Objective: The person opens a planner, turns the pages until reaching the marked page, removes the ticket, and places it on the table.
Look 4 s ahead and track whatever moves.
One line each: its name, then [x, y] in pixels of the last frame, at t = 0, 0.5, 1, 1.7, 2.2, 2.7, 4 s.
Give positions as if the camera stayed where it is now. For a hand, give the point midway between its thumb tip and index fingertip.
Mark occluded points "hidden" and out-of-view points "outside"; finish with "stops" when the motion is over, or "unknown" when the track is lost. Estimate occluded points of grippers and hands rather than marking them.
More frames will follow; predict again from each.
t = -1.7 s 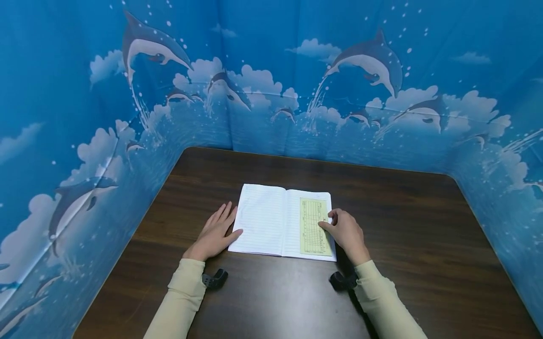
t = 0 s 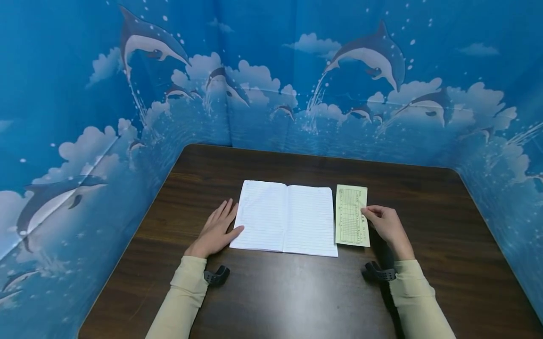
pale yellow paper ticket: [352, 216] [362, 225] stops
lined planner notebook: [285, 218] [285, 218] [285, 218] [285, 218] [283, 222] [285, 223] [308, 224]
left hand: [234, 215] [230, 215] [229, 214] [231, 208] [231, 208] [238, 201] [307, 199]
right hand: [356, 210] [367, 217] [367, 220] [319, 232] [321, 236] [326, 237] [328, 234]

